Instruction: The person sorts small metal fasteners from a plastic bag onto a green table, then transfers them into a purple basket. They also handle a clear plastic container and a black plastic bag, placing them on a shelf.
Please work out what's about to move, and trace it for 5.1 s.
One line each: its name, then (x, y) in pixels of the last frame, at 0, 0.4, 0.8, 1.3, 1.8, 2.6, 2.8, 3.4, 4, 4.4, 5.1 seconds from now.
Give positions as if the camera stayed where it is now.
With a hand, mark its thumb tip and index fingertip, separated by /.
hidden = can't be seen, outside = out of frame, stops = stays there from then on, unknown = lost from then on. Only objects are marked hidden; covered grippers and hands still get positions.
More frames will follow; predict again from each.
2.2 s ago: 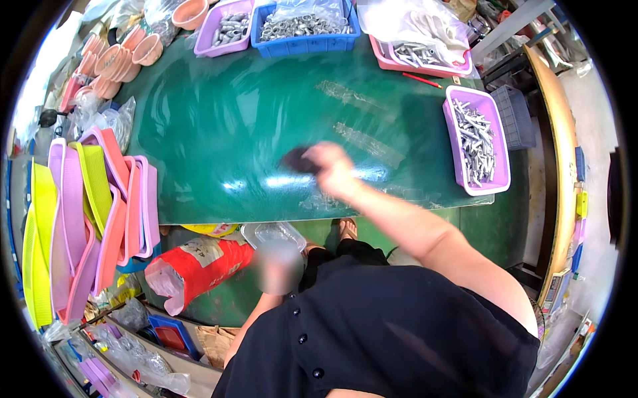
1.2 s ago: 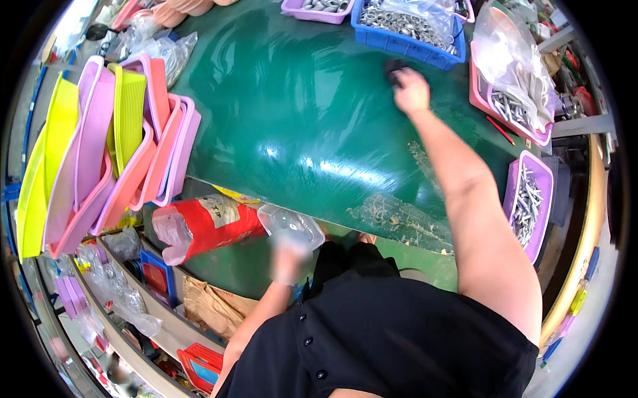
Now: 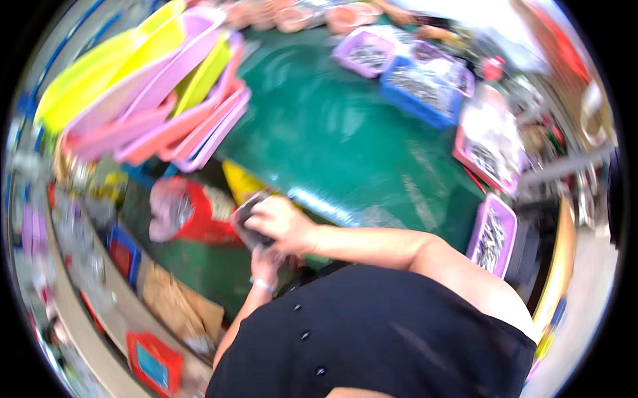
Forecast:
black cloth: (253, 221) (315, 165) (286, 163) (205, 209) (185, 244) (186, 302) (179, 316) (180, 347) (178, 341) (178, 346) (169, 354)
clear plastic container: (261, 225) (282, 209) (260, 221) (221, 254) (218, 301) (219, 356) (205, 368) (199, 369) stops
left hand: (274, 246)/(272, 238) (285, 233)/(277, 220) (268, 245)/(260, 229) (232, 268)/(224, 252) (238, 308)/(229, 303) (239, 352)/(239, 353) (221, 361)/(222, 363) (212, 367)/(218, 365) (220, 365)/(219, 362) (230, 350)/(231, 348) (321, 340)/(322, 337)
right hand: (266, 240)/(252, 224) (313, 165)/(314, 156) (272, 179)/(270, 159) (196, 224)/(172, 230) (179, 254)/(162, 258) (165, 319)/(159, 316) (161, 331)/(156, 332) (153, 348)/(149, 345) (142, 335)/(137, 336) (195, 272)/(194, 267) (143, 335)/(145, 331)

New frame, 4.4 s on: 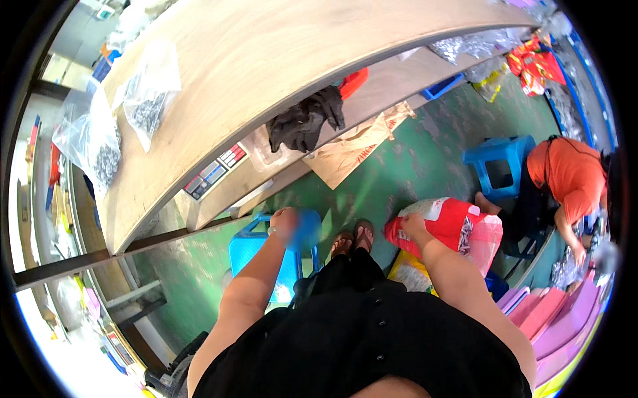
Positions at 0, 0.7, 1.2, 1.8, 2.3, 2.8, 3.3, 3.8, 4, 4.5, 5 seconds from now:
black cloth: (306, 120) (305, 120) (336, 119) stops
left hand: (286, 204)/(288, 205) (269, 299)/(271, 299) (279, 254)/(278, 254) (367, 197)/(361, 199) (393, 267)/(388, 265) (394, 324)/(391, 320) (369, 292)/(371, 285) (383, 325)/(385, 318) (378, 298)/(376, 295) (384, 280)/(382, 276) (395, 298)/(396, 294)
right hand: (400, 216)/(404, 213) (344, 87)/(347, 88) (407, 186)/(412, 190) (413, 331)/(424, 328) outside outside outside outside outside stops

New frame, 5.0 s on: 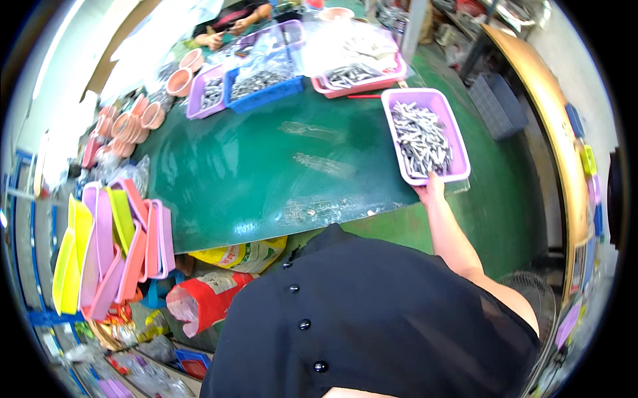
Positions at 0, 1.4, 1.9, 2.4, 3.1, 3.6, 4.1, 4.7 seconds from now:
purple basket of metal rods: (426, 136) (423, 148) (377, 163) (339, 166) (356, 167) stops
left hand: (259, 285)/(259, 284) (380, 123)/(380, 115) (334, 165)/(332, 152) (306, 182)/(298, 175) (150, 166)/(136, 172) (130, 158)/(116, 175) (141, 168)/(137, 166) (152, 135)/(153, 135)
right hand: (429, 169)/(423, 165) (431, 189)/(435, 183) (422, 182)/(420, 174) (392, 171)/(389, 161) (415, 178)/(416, 174) (417, 180)/(418, 178) stops

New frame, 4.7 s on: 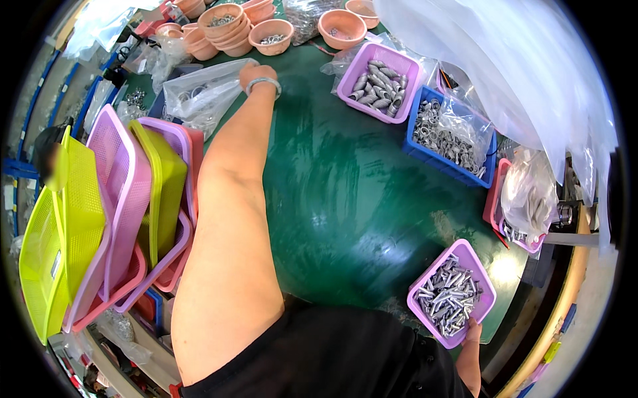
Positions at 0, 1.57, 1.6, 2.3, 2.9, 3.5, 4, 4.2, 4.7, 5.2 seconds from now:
purple basket of metal rods: (452, 294) (442, 286) (442, 287) (443, 284) (439, 283) (429, 294) (397, 258) (416, 229) (396, 208) (392, 206)
clear plastic bag of metal parts: (202, 96) (223, 110) (224, 105) (337, 142) (326, 129) (326, 129) (326, 129) (326, 129) (326, 129) (327, 136)
left hand: (260, 69)/(262, 69) (273, 82)/(268, 80) (276, 79)/(270, 78) (328, 203)/(348, 175) (380, 286)/(368, 258) (386, 294)/(389, 277) (339, 248)/(341, 234) (363, 215)/(364, 205) (342, 192)/(336, 190) (316, 192)/(317, 188)
right hand: (469, 318)/(468, 313) (464, 315)/(463, 310) (463, 315)/(463, 310) (462, 315)/(463, 307) (458, 319)/(460, 304) (448, 331)/(455, 309) (444, 287)/(439, 266) (459, 260)/(453, 243) (439, 240)/(442, 213) (430, 236)/(439, 209)

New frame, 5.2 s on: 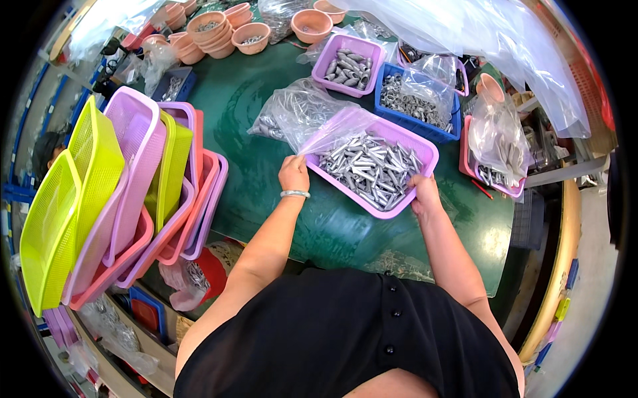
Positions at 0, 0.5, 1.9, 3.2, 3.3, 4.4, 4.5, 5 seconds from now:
purple basket of metal rods: (371, 162) (364, 129) (348, 72) (332, 63) (325, 64) (265, 67) (265, 68) (276, 69)
clear plastic bag of metal parts: (307, 118) (295, 115) (288, 116) stops
left hand: (302, 159)/(303, 156) (313, 146)/(307, 137) (298, 105)/(297, 98) (301, 102)/(304, 94) (302, 104)/(304, 96) (269, 104)/(271, 96) stops
right hand: (409, 183)/(413, 160) (398, 128)/(401, 100) (358, 44)/(359, 42) (322, 33)/(331, 18) (316, 35)/(327, 9) (246, 56)/(236, 20) (248, 48)/(241, 13) (262, 51)/(260, 14)

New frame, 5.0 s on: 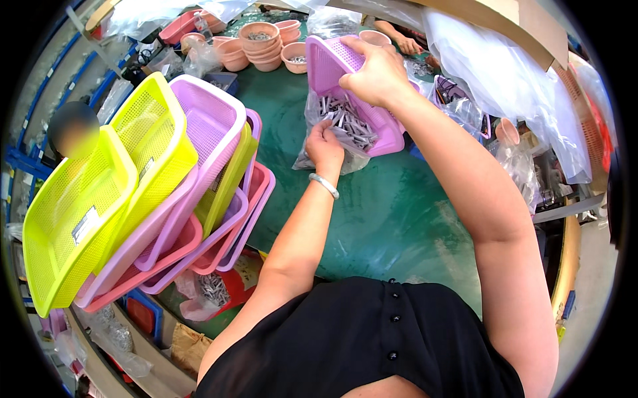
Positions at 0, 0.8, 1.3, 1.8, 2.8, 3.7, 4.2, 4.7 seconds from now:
purple basket of metal rods: (354, 98) (390, 117) (421, 187) (426, 202) (453, 246) stops
clear plastic bag of metal parts: (329, 136) (333, 138) (340, 147) (350, 151) (360, 160) (361, 168) (368, 179) (364, 177)
left hand: (326, 129)/(328, 121) (351, 139)/(354, 132) (378, 177)/(383, 175) (378, 174)/(382, 173) (298, 147)/(289, 139) (324, 126)/(318, 117) (323, 146)/(316, 138) (310, 211)/(302, 198)
right hand: (348, 79)/(347, 41) (405, 103)/(413, 69) (452, 193)/(464, 169) (456, 216)/(458, 205) (475, 239)/(477, 231) (379, 218)/(376, 222) (365, 192)/(355, 170) (351, 193)/(337, 174)

